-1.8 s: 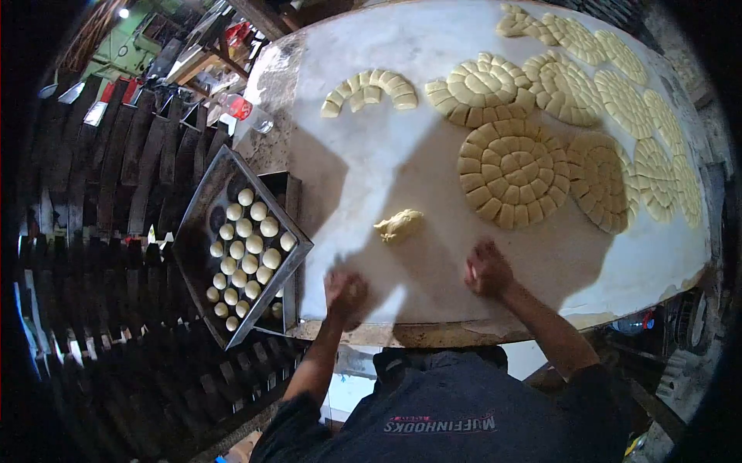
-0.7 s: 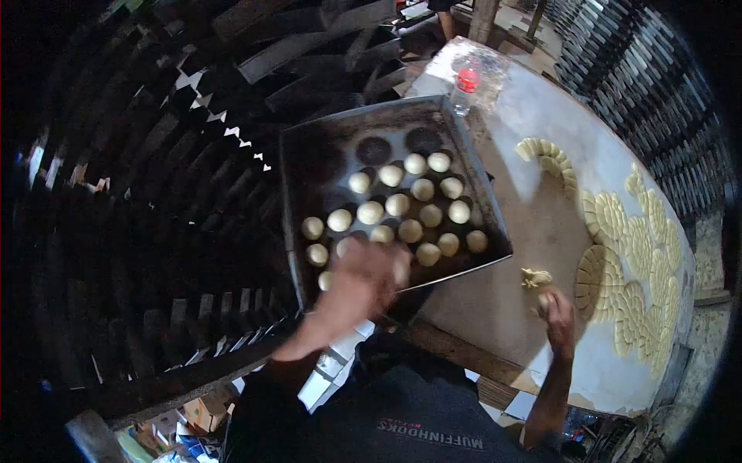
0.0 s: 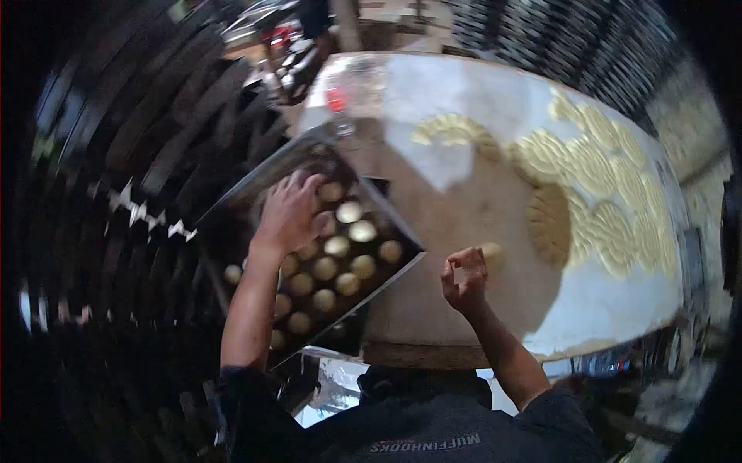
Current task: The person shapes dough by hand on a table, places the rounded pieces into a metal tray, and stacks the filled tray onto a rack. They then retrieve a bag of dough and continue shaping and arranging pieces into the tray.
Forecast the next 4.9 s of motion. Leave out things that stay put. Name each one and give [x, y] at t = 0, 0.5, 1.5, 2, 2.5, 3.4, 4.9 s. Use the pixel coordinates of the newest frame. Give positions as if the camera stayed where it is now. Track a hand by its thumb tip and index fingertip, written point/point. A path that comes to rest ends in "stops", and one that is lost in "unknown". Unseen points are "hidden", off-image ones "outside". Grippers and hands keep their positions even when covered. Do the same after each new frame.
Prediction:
dough ball: hidden [453, 135] [429, 313] [460, 291] [465, 284] [361, 241] [310, 166]
dough ball: hidden hidden [507, 316] [506, 299] [503, 293] [532, 296] [318, 179]
left hand: [326, 214]/[320, 177] [468, 126]/[457, 132] [435, 318]/[427, 308] [482, 290]/[477, 282] [481, 276]/[480, 272] [356, 249]/[361, 221] [489, 158]/[472, 158]
right hand: [444, 269]/[447, 264] [546, 315]/[551, 311] [512, 319]/[520, 316] [506, 297]/[510, 286] [508, 284]/[512, 274] [529, 279]/[522, 286] [542, 309]/[547, 307]

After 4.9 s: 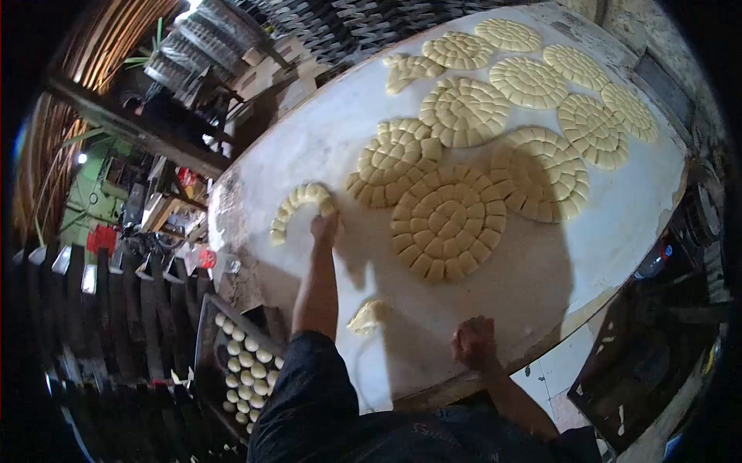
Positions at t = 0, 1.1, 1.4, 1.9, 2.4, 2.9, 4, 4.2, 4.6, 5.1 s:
dough ball: [327, 208] [354, 392] [380, 359] [375, 366] [382, 365] [207, 335] [215, 335] stops
dough ball: hidden [478, 359] [427, 349] [424, 343] [416, 338] [267, 344] [224, 339] stops
dough ball: hidden hidden hidden hidden hidden hidden [282, 227] [297, 251] [353, 375] [336, 402]
left hand: [337, 210]/[329, 217] [373, 396]/[361, 388] [395, 353]/[385, 351] [388, 358]/[380, 354] [384, 362]/[380, 353] [208, 342]/[201, 333] [288, 219]/[274, 224] [297, 244]/[297, 253] [345, 360]/[350, 358] [348, 399]/[334, 388]
right hand: [457, 337]/[460, 332] [462, 365]/[471, 355] [413, 354]/[416, 342] [413, 349]/[411, 337] [398, 333]/[399, 330] [250, 352]/[253, 340] [467, 333]/[471, 328] [467, 333]/[473, 330] [450, 341]/[457, 335] [515, 362]/[516, 351]

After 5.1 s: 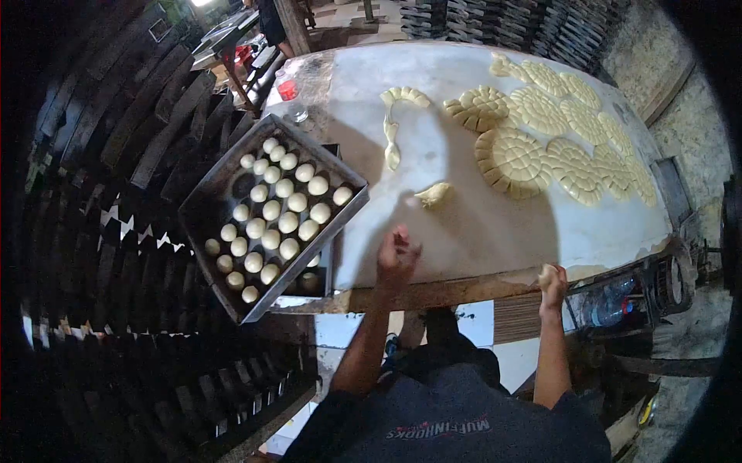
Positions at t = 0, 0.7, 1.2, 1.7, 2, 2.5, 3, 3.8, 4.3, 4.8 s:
dough ball: [400, 249] [395, 254] [427, 276] [395, 263] [420, 219] [389, 252] [437, 246] [425, 253] [418, 267] [235, 178]
dough ball: [545, 275] [496, 284] [481, 287] [486, 254] [468, 237] [427, 259] [486, 247] [472, 278] [489, 254] [340, 169]
left hand: [420, 245]/[406, 231] [403, 241]/[397, 231] [441, 272]/[440, 262] [411, 258]/[408, 252] [432, 208]/[432, 201] [408, 243]/[411, 228] [457, 234]/[451, 232] [441, 245]/[438, 242] [423, 264]/[424, 247] [238, 179]/[232, 167]
right hand: [551, 267]/[549, 264] [507, 261]/[510, 254] [489, 264]/[488, 252] [485, 238]/[484, 228] [463, 209]/[467, 204] [407, 229]/[410, 233] [480, 223]/[488, 226] [480, 256]/[480, 246] [476, 235]/[477, 233] [299, 155]/[298, 139]

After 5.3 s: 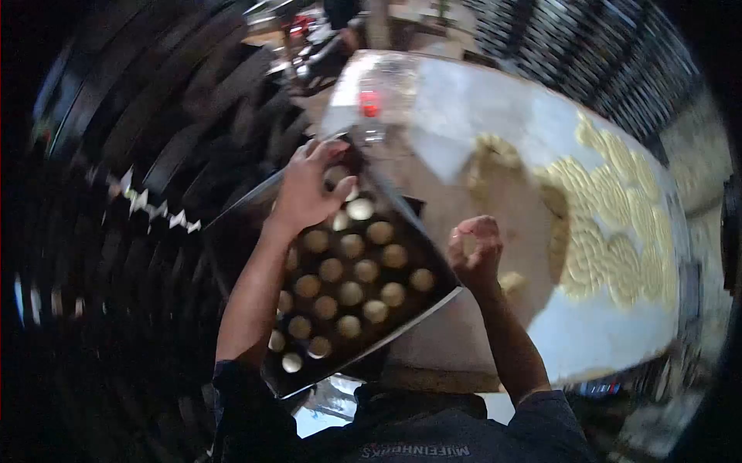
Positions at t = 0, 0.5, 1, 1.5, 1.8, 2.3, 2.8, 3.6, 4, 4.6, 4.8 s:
dough ball: [337, 178] [303, 216] stops
dough ball: hidden [480, 156] [469, 219] [481, 294] [486, 352] [457, 352] [501, 347] [465, 310] [411, 359] [263, 250] [263, 250]
dough ball: hidden hidden hidden [522, 334] [498, 347] [542, 345] [502, 355] [529, 309] [548, 328] [347, 242] [341, 177]
left hand: [351, 177]/[345, 144] [493, 158]/[467, 139] [475, 212]/[465, 212] [508, 376]/[511, 357] [504, 359]/[502, 350] [485, 337]/[468, 348] [518, 342]/[516, 335] [480, 302]/[479, 298] [409, 375]/[412, 346] [267, 256]/[256, 232] [376, 184]/[368, 147]
right hand: [458, 233]/[464, 230] [563, 343]/[564, 346] [564, 338]/[567, 338] [541, 363]/[541, 352] [497, 370]/[509, 343] [554, 348]/[557, 339] [519, 355]/[523, 344] [534, 300]/[535, 297] [546, 321]/[542, 326] [316, 255]/[309, 238] [497, 258]/[501, 252]

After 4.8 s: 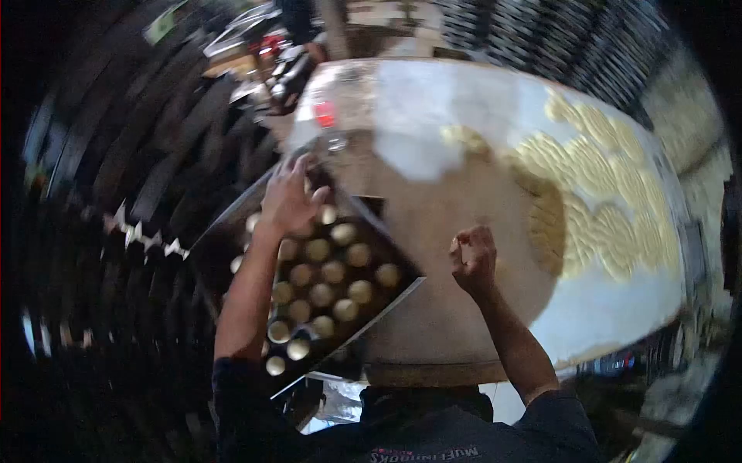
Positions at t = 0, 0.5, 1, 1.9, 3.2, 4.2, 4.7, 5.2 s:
dough ball: [304, 189] [279, 217] [255, 247] stops
dough ball: hidden [453, 131] [461, 231] [423, 363] [464, 320] [225, 283] hidden hidden
dough ball: hidden hidden hidden [536, 349] [516, 308] hidden hidden hidden
dough ball: hidden hidden [470, 153] [470, 153] [470, 153] [470, 153] [470, 153] [456, 190]
dough ball: hidden hidden [478, 150] [478, 150] [478, 150] [478, 150] [478, 150] [477, 229]
left hand: [324, 190]/[313, 157] [460, 137]/[442, 112] [472, 236]/[454, 225] [435, 353]/[429, 347] [474, 321]/[474, 312] [239, 295]/[234, 279] [466, 166]/[449, 135] [478, 183]/[462, 182]
right hand: [457, 246]/[460, 238] [551, 322]/[556, 321] [549, 321]/[554, 321] [534, 346]/[543, 335] [509, 305]/[512, 299] [263, 261]/[257, 245] [540, 322]/[543, 320] [555, 321]/[560, 317]

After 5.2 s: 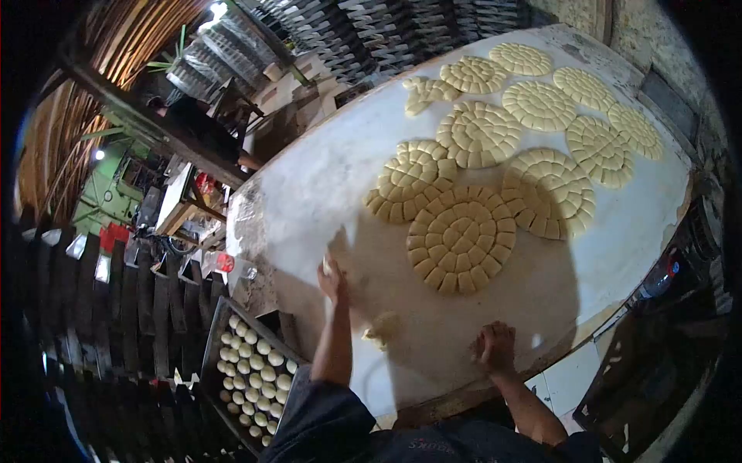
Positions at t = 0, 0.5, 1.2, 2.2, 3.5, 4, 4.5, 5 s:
dough ball: [328, 269] [373, 387] [334, 378] [334, 363] [213, 386] stops
dough ball: [366, 288] [395, 371] [478, 348] [437, 333] [231, 372] [219, 378] stops
left hand: [332, 257]/[329, 258] [387, 389]/[373, 374] [352, 373]/[339, 371] [339, 349]/[334, 348] [212, 386]/[207, 380] [244, 460]/[234, 457] [258, 452]/[265, 443] [260, 453]/[266, 445]
right hand: [478, 342]/[484, 335] [379, 389]/[386, 376] [463, 359]/[464, 343] [420, 336]/[422, 327] [212, 389]/[205, 374] [221, 369]/[211, 359] [274, 359]/[285, 350] [284, 363]/[290, 362]

